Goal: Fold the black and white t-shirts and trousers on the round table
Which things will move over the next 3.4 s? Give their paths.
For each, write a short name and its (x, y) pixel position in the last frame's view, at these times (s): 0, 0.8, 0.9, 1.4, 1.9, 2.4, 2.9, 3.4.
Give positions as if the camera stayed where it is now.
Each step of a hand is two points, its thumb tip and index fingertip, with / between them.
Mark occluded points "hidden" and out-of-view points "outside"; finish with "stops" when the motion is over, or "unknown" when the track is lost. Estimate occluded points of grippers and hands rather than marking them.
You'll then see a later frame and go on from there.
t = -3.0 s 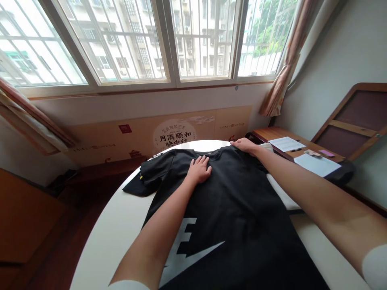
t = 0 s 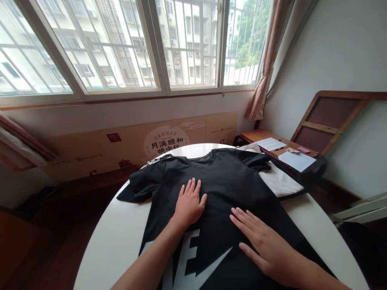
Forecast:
black Nike t-shirt: (215, 211) (214, 213) (216, 214) (216, 218) (215, 220) (217, 224) stops
right hand: (239, 244)/(227, 218) (242, 251)/(228, 223) (242, 252)/(228, 224) (245, 251)/(231, 224) stops

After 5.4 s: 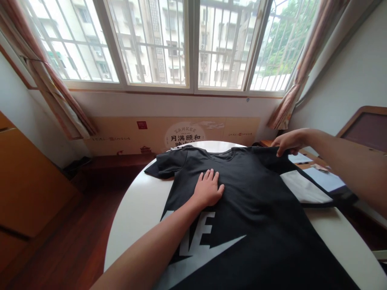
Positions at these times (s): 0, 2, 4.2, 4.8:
black Nike t-shirt: hidden (221, 211) (224, 201) (224, 201)

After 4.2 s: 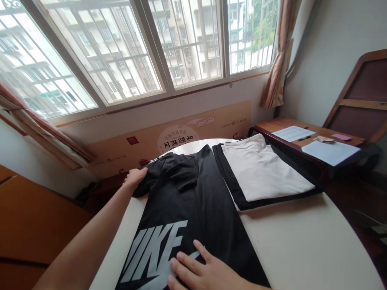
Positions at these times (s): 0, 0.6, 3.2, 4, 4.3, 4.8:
black Nike t-shirt: (190, 216) (191, 216) (206, 265) (208, 258) (202, 273) (205, 236)
right hand: outside/(168, 281) outside/(166, 286) (207, 244)/(191, 241) (209, 247)/(190, 242) (200, 245)/(191, 246) (199, 216)/(191, 210)

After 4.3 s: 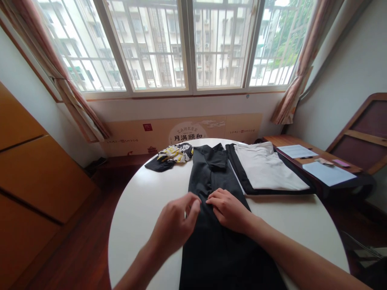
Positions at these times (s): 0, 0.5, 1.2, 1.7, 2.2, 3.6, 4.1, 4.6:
black Nike t-shirt: (218, 219) (215, 206) (216, 195) (217, 195) (218, 193) (217, 196) (218, 193) (210, 185)
left hand: (197, 202)/(200, 208) (194, 168)/(191, 166) (190, 169)/(189, 164) (194, 171)/(189, 170) (197, 174)/(190, 173) unknown
right hand: (214, 207)/(206, 207) (215, 187)/(209, 183) (214, 148)/(214, 147) (211, 147)/(215, 146) (195, 152)/(197, 148) (197, 150)/(202, 146) (203, 146)/(205, 143) (203, 166)/(210, 157)

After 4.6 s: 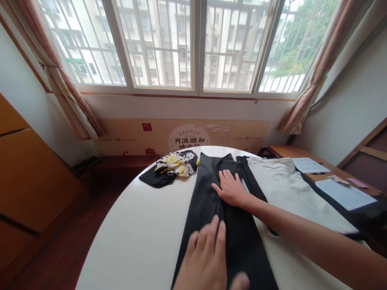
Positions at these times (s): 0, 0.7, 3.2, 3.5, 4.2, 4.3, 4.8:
black Nike t-shirt: (223, 213) (218, 217) (234, 218) (232, 221) (228, 218) (229, 220) (227, 216)
left hand: (229, 237)/(220, 207) (209, 165)/(202, 158) unknown
right hand: (212, 183)/(219, 171) (215, 179)/(221, 170) (272, 188)/(256, 195) (252, 195)/(250, 191) (238, 175)/(238, 176) (240, 175)/(240, 171) (205, 260)/(199, 214)

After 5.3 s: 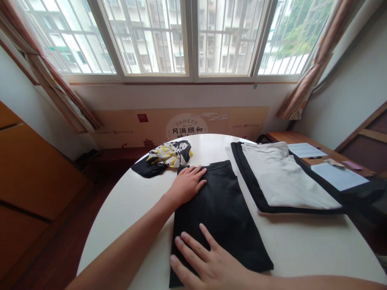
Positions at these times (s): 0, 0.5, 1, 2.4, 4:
black Nike t-shirt: (216, 217) (216, 220) (213, 225) (218, 223) (294, 169)
left hand: (206, 181)/(207, 170) (202, 177)/(198, 166) (195, 170)/(191, 155) (230, 208)/(231, 195) (274, 143)/(266, 138)
right hand: (185, 289)/(170, 266) outside (196, 233)/(185, 214) (223, 172)/(223, 166) (291, 134)/(302, 123)

